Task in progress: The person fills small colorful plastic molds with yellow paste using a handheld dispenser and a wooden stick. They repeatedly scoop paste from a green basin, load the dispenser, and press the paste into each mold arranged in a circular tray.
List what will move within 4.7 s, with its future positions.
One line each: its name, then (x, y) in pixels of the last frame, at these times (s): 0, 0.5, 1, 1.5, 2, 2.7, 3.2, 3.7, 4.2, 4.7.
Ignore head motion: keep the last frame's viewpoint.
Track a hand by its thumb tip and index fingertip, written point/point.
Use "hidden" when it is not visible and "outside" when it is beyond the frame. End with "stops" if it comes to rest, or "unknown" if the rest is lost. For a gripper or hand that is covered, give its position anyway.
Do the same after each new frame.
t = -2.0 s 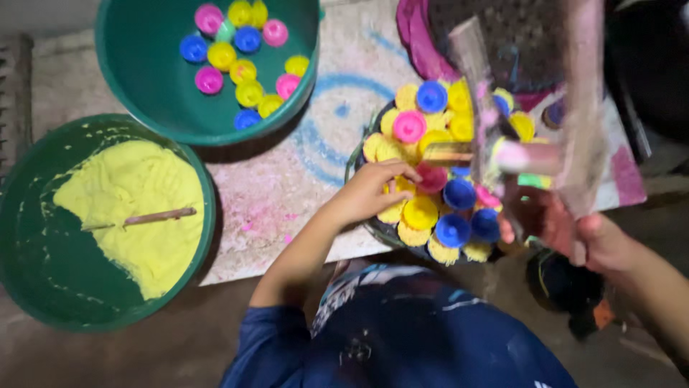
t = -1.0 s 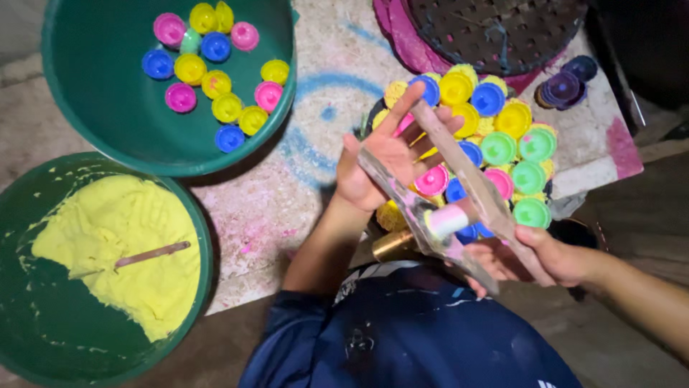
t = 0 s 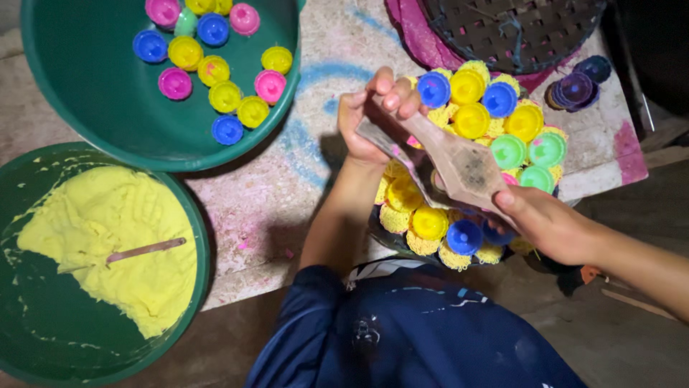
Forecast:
wooden press handle with brass barrel: (431, 185) (433, 180) (432, 180) (432, 177) (469, 165) (453, 178) (453, 178) (456, 171) (462, 161) (490, 140)
wooden press handle with white plunger: (468, 169) (470, 166) (468, 162) (473, 164) (514, 158) (475, 161) (476, 158) (479, 151) (487, 142) (522, 130)
left hand: (360, 96)/(379, 94) (363, 88)/(387, 88) (363, 81)/(386, 84) (365, 74)/(419, 77) (404, 207)/(400, 161) (369, 82)/(390, 106) (371, 74)/(392, 100) (382, 64)/(399, 89) (389, 52)/(405, 76) (426, 161)/(430, 120)
right hand: (497, 193)/(485, 216) (497, 191)/(488, 219) (500, 190)/(484, 212) (511, 193)/(481, 204) (552, 203)/(504, 202) (507, 181)/(505, 192) (506, 180)/(496, 189) (505, 171)/(501, 179) (515, 171)/(518, 175) (547, 170)/(540, 180)

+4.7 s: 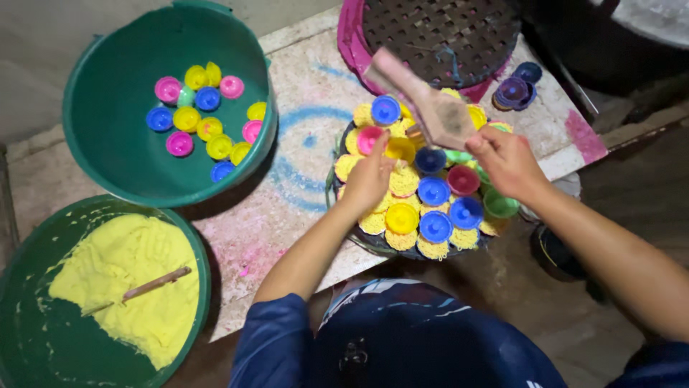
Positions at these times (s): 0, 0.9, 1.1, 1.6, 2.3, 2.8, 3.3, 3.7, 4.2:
wooden press handle with brass barrel: (425, 131) outside outside (126, 386) outside (20, 378) outside (35, 358) outside
wooden press handle with white plunger: (447, 119) outside outside (33, 355) outside outside outside (9, 307) outside
wooden stick: (145, 288) (145, 288) (145, 288) (145, 288) (116, 259) (102, 310) (135, 297) (132, 277) (135, 289)
left hand: (391, 166)/(385, 132) outside outside outside/(152, 364) outside (41, 367)/(12, 349) outside (49, 350)/outside (11, 378)/outside
right hand: (472, 143)/(477, 156) outside/(488, 358) outside/(465, 365) (65, 312)/(8, 331) (48, 302)/(64, 284) (42, 358)/(10, 363) (90, 347)/(64, 335) (58, 333)/(57, 321) (10, 328)/outside

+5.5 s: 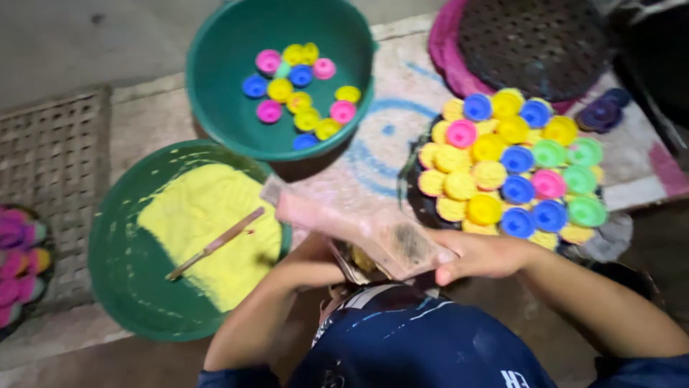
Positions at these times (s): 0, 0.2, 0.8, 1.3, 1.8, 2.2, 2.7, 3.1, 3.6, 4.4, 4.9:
wooden press handle with brass barrel: (361, 264) (458, 207) outside (593, 154) (583, 154) (503, 176) (472, 150) (461, 145) (465, 142) (470, 135) (477, 136)
wooden press handle with white plunger: (398, 239) (523, 211) outside (647, 165) (632, 166) (550, 171) (496, 127) (477, 127) (482, 123) (487, 115) (502, 121)
round tray of colorful molds: (506, 172) (506, 172) (489, 177) (496, 175) (498, 168) stops
left hand: (381, 265)/(385, 225) (429, 217)/(414, 178) (411, 202)/(399, 178) (421, 152)/(428, 138) (441, 172)/(441, 173) (442, 110)/(468, 94) (387, 88)/(409, 91) (383, 89)/(401, 95) (387, 82)/(407, 90) (395, 69)/(411, 77) (438, 161)/(425, 128)
right hand: (433, 298)/(390, 257) (538, 279)/(483, 241) (663, 252)/(648, 209) (594, 228)/(577, 199) (587, 224)/(572, 191) (583, 197)/(521, 216) (521, 138)/(531, 184) (503, 139)/(516, 169) (506, 135)/(515, 162) (510, 132)/(520, 159) (537, 140)/(528, 169)

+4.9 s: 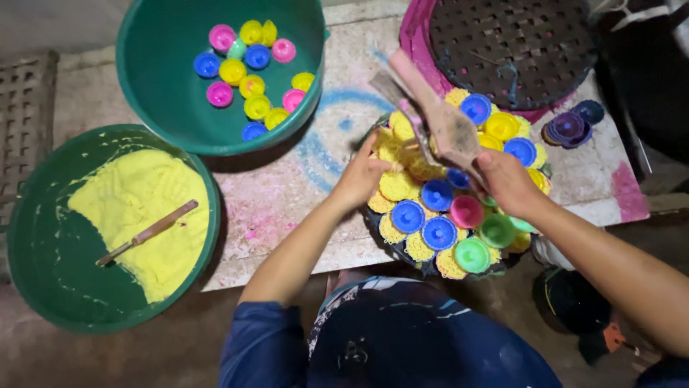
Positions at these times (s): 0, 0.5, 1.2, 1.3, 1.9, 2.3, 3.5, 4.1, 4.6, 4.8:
wooden press handle with brass barrel: (427, 145) (391, 291) outside outside (4, 313) (10, 308) (93, 254) (28, 276) (85, 261) (42, 287)
wooden press handle with white plunger: (454, 131) (422, 257) outside (206, 336) outside outside (85, 195) outside (78, 201) (33, 209)
wooden stick: (150, 232) (150, 232) (150, 232) (150, 232) (131, 189) (130, 201) (107, 243) (134, 196) (109, 243) (114, 224)
left hand: (389, 166)/(379, 128) (418, 262)/(431, 249) outside/(187, 360) outside/(95, 357) (9, 289)/outside (19, 285)/outside (113, 251)/(84, 231) (71, 259)/(33, 244) (99, 261)/(65, 233) (55, 269)/(6, 242)
right hand: (485, 158)/(476, 185) (471, 302)/(465, 239) outside/(283, 364) (218, 305)/(197, 290) (109, 211)/(91, 206) (133, 210)/(110, 212) (83, 265)/(68, 260) (94, 230)/(81, 227) (69, 285)/(48, 277) (72, 268)/(51, 261)

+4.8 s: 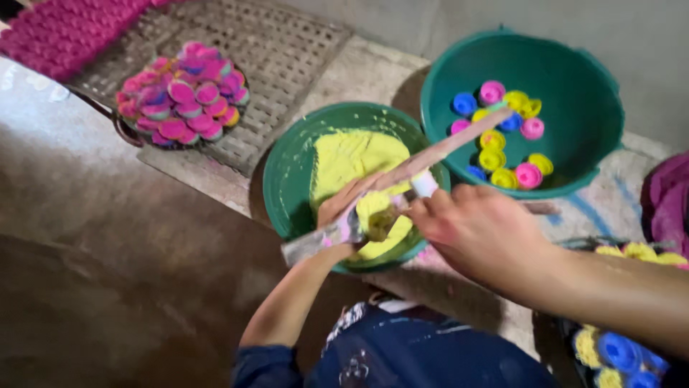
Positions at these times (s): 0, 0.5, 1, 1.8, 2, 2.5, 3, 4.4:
wooden press handle with brass barrel: (364, 219) (341, 193) (350, 178) (316, 178) (437, 244) (628, 382) outside (653, 345)
wooden press handle with white plunger: (411, 169) (351, 134) (337, 108) (330, 102) (533, 205) outside outside outside
wooden stick: (431, 209) (405, 184) (405, 188) (398, 218) (368, 216) stops
round tray of colorful molds: (630, 321) (630, 321) (630, 321) (630, 321) (630, 321) (630, 321) outside outside
left hand: (377, 212)/(379, 177) (356, 186)/(342, 166) (360, 190)/(341, 153) (342, 195)/(340, 180) (458, 279)/(474, 263) outside/(658, 369) outside (626, 249)/(653, 253)
right hand: (443, 228)/(430, 213) (423, 203)/(415, 181) (409, 207)/(403, 188) (408, 215)/(404, 184) (578, 207)/(548, 145) outside outside outside

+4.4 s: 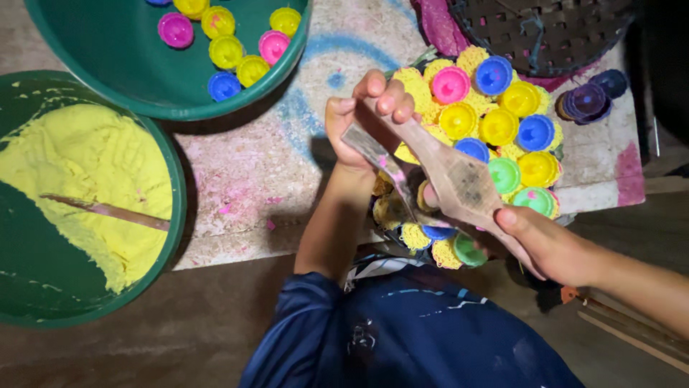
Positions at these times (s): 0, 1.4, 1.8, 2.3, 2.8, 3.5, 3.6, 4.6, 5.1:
wooden press handle with brass barrel: (415, 194) (445, 186) (484, 156) (486, 170) (470, 167) (484, 162) (484, 154) (524, 145) outside
wooden press handle with white plunger: (463, 183) (502, 174) (549, 156) (528, 152) (503, 146) (517, 142) (516, 132) (578, 146) outside
round tray of colorful molds: (465, 160) (465, 160) (462, 163) (483, 160) (483, 160) (483, 160) (483, 160) (466, 178) (450, 169)
left hand: (347, 104)/(371, 96) (396, 148)/(416, 139) (412, 213)/(410, 161) (414, 51)/(446, 70) (400, 41)/(422, 63) (426, 38)/(440, 59) (427, 36)/(443, 56) (441, 219)/(450, 171) outside
right hand: (506, 210)/(475, 230) (542, 208)/(501, 211) (587, 204)/(526, 205) (563, 169)/(523, 208) (536, 166)/(516, 200) (543, 160)/(525, 197) (554, 155)/(538, 192) (616, 205)/(555, 193) outside

